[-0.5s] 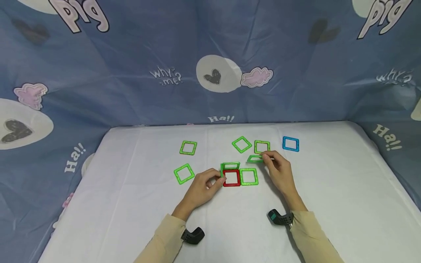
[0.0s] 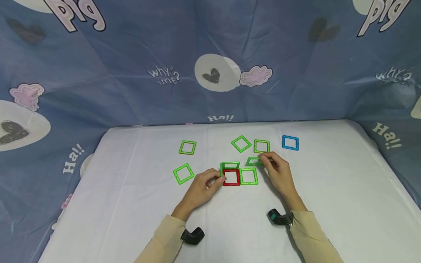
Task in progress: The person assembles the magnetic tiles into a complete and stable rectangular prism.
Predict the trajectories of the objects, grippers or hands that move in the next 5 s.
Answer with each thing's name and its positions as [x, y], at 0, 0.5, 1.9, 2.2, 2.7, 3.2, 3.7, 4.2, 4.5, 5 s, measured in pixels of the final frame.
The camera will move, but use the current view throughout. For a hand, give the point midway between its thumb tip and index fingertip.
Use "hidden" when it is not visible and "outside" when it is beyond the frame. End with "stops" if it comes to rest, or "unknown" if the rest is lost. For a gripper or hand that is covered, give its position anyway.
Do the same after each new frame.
right hand: [256, 158] [255, 159] [252, 161] [251, 161] [250, 162] [250, 162] [250, 161] [250, 161] [258, 157] [266, 158]

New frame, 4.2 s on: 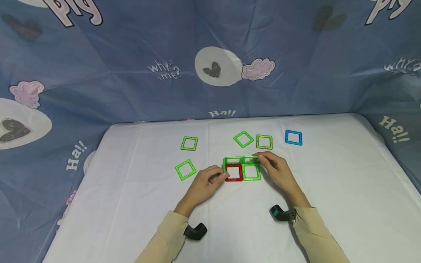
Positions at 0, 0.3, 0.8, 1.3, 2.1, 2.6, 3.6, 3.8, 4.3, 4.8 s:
blue square magnetic tile: [293, 137] [293, 137] [293, 137] [293, 137] [293, 137] [292, 139] [289, 146] [288, 146] [283, 144] [282, 148]
right hand: [252, 157] [261, 153] [269, 154] [274, 150] [287, 146] [285, 148] [284, 152] [282, 153] [282, 148] [281, 147]

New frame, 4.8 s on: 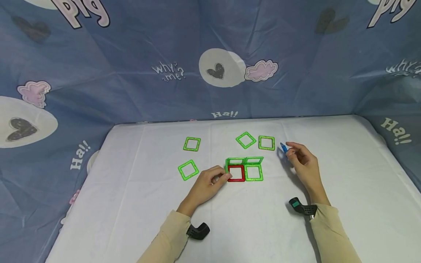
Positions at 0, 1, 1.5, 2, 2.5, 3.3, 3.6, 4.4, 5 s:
blue square magnetic tile: [284, 148] [280, 162] [276, 165] [273, 168] [271, 169] [268, 169] stops
right hand: [283, 148] [278, 154] [274, 157] [271, 160] [269, 160] [266, 160] stops

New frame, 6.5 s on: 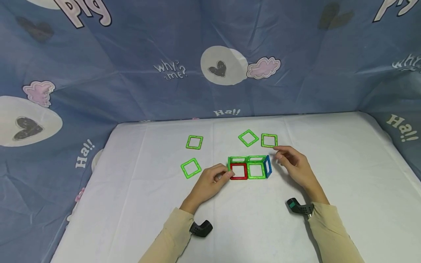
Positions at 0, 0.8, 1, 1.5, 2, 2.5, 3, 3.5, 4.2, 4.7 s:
red and green square magnetic tile: [270, 140] [269, 140] [270, 141] [272, 148] [273, 148] [273, 150] [274, 149] [278, 148] [285, 145] [284, 146]
right hand: [272, 153] [267, 152] [267, 153] [267, 156] [267, 156] [267, 157] [271, 152] [279, 146] [289, 141] [289, 141]

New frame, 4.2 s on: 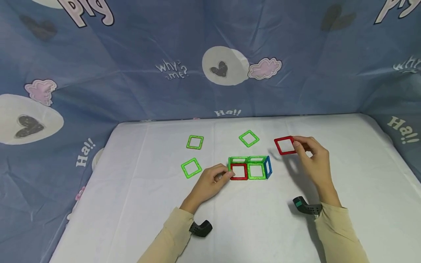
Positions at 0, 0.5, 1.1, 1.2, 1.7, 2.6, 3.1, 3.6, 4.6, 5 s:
red and green square magnetic tile: [285, 145] [285, 146] [279, 153] [277, 153] [271, 159] [263, 166] [260, 169] [260, 171] [259, 174] [259, 175]
right hand: [290, 141] [290, 141] [282, 148] [281, 149] [273, 154] [263, 162] [259, 166] [256, 169] [253, 173] [253, 173]

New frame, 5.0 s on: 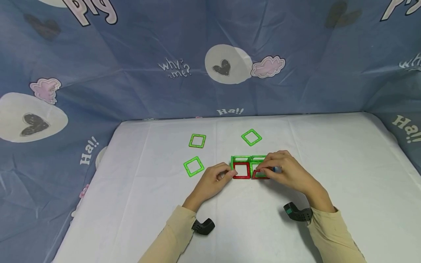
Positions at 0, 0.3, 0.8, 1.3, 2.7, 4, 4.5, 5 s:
left hand: [231, 174] [231, 174] [231, 174] [231, 174] [231, 174] [238, 140] [246, 135] [246, 138]
right hand: [255, 172] [255, 173] [261, 161] [266, 170] [272, 168] [269, 178] stops

